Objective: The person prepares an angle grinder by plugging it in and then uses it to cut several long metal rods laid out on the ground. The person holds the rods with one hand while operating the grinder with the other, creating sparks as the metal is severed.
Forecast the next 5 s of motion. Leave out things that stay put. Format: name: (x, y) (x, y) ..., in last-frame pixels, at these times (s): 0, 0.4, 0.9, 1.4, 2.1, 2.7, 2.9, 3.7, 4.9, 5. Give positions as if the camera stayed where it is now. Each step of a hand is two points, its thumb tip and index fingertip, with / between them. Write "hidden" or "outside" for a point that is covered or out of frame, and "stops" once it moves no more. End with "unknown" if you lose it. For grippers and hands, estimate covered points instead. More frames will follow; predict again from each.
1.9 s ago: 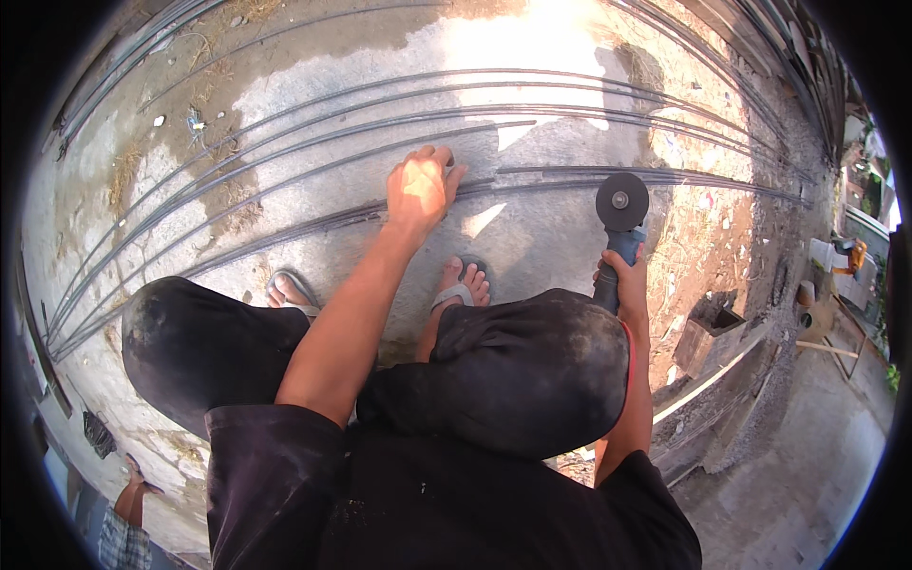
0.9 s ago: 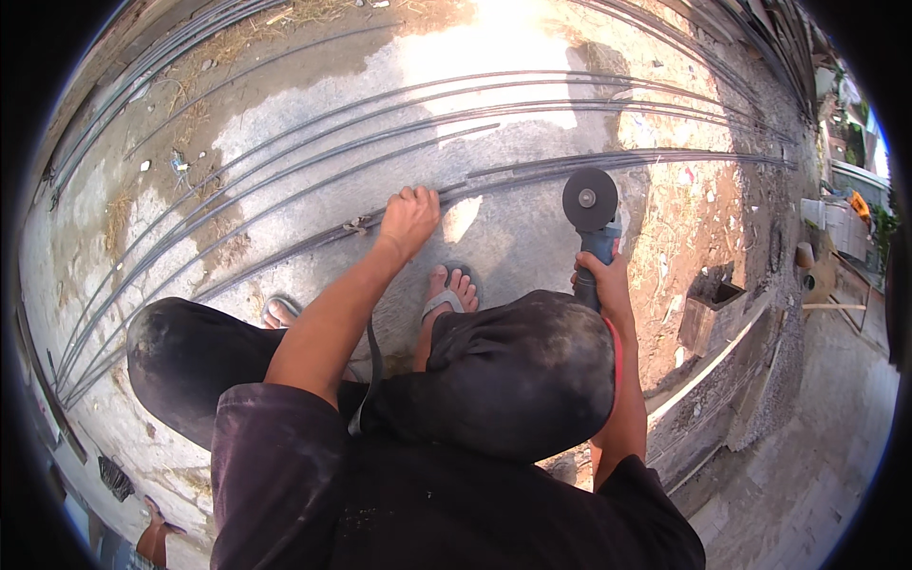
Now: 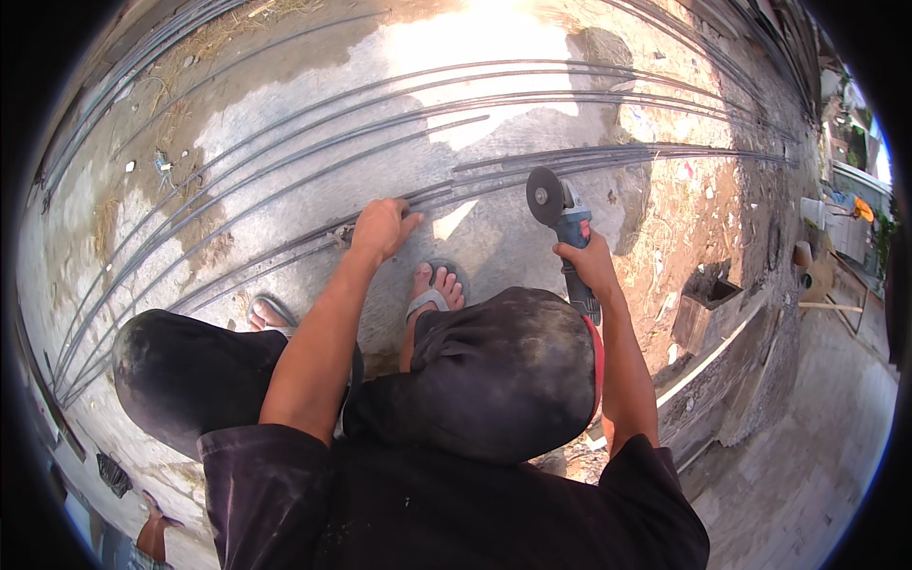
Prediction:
blue angle grinder with black disc: (569, 231) (564, 225) (562, 217) (561, 213) (562, 218) (561, 208) stops
right hand: (557, 247)/(566, 240) (553, 242)/(562, 234) (550, 235)/(559, 226) (548, 234)/(557, 227) (550, 237)/(557, 231) (550, 229)/(557, 223) stops

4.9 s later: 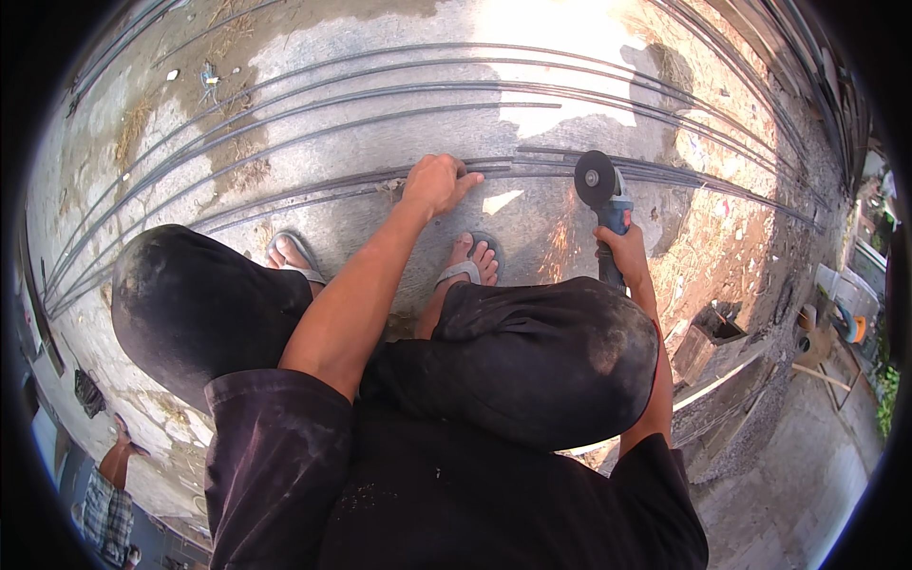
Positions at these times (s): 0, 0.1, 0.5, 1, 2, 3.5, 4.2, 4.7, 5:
blue angle grinder with black disc: (610, 212) (610, 214) (609, 221) (610, 217) (613, 212) (639, 241) (695, 276) (643, 211) (607, 171)
long thin steel rod: (305, 199) (305, 200) (306, 199) (304, 200) (302, 199) (285, 211) stops
long thin steel rod: (463, 88) (463, 88) (463, 88) (463, 88) (463, 88) (463, 88) (463, 88) (487, 88) (502, 92)
left hand: (479, 179)/(460, 180) (479, 179)/(460, 179) (479, 179)/(460, 179) (480, 178)/(460, 178) (481, 179)/(462, 179) (484, 99)/(464, 96) (459, 92)/(462, 82) (446, 101)/(441, 91) (463, 113)/(442, 101)
right hand: (597, 231)/(602, 230) (597, 231)/(602, 231) (596, 239)/(601, 237) (596, 236)/(601, 233) (598, 230)/(603, 228) (621, 255)/(621, 258) (670, 284)/(664, 285) (625, 222)/(627, 224) (593, 184)/(600, 183)

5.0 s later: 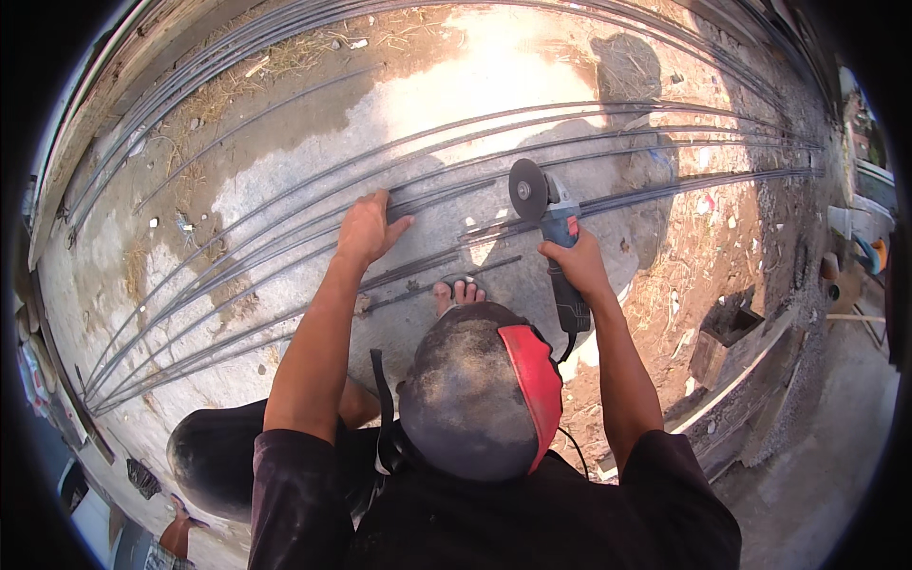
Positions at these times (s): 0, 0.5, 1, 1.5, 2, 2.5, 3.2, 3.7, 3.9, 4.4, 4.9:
blue angle grinder with black disc: (559, 228) (550, 218) (550, 208) (550, 198) (553, 203) (548, 192) stops
long thin steel rod: (425, 197) (408, 199) (402, 204) (389, 211) (389, 215) (384, 219) (383, 225) stops
left hand: (405, 215)/(385, 206) (414, 211)/(393, 212) (415, 209)/(394, 212) (417, 207)/(396, 208) (419, 208)/(398, 207) (419, 208)/(400, 209) (424, 218)/(402, 216) stops
right hand: (545, 248)/(556, 240) (538, 241)/(548, 232) (536, 231)/(548, 226) (539, 224)/(551, 219) (543, 229)/(553, 223) (540, 220)/(548, 214) (543, 224)/(553, 222) (543, 225)/(554, 226) (544, 229)/(553, 227) (549, 233)/(557, 227) (542, 223)/(555, 223)

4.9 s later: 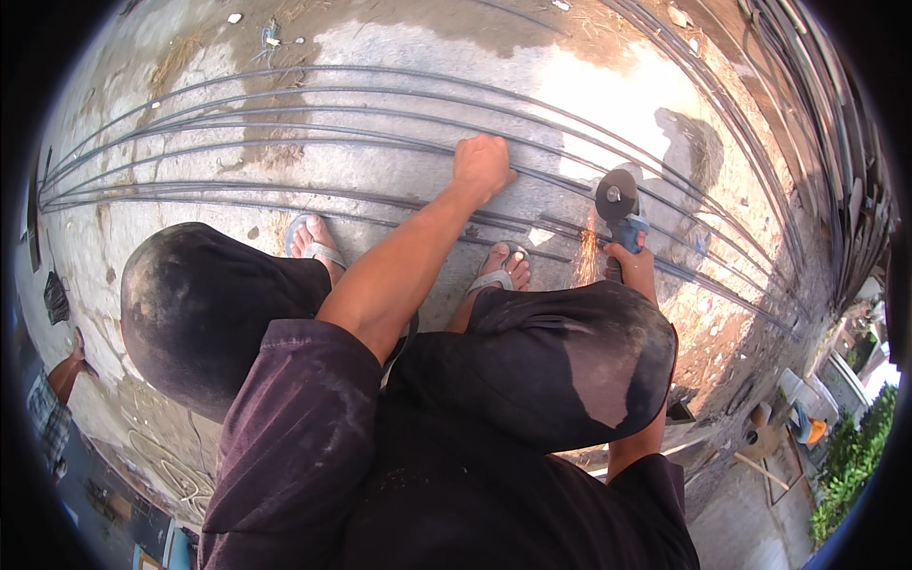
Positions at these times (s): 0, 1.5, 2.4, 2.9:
long thin steel rod: (503, 165) (504, 165) (504, 164) (507, 137)
right hand: (610, 244)/(615, 250) (612, 249)/(615, 255) (612, 255)/(614, 262) (608, 264)/(612, 264)

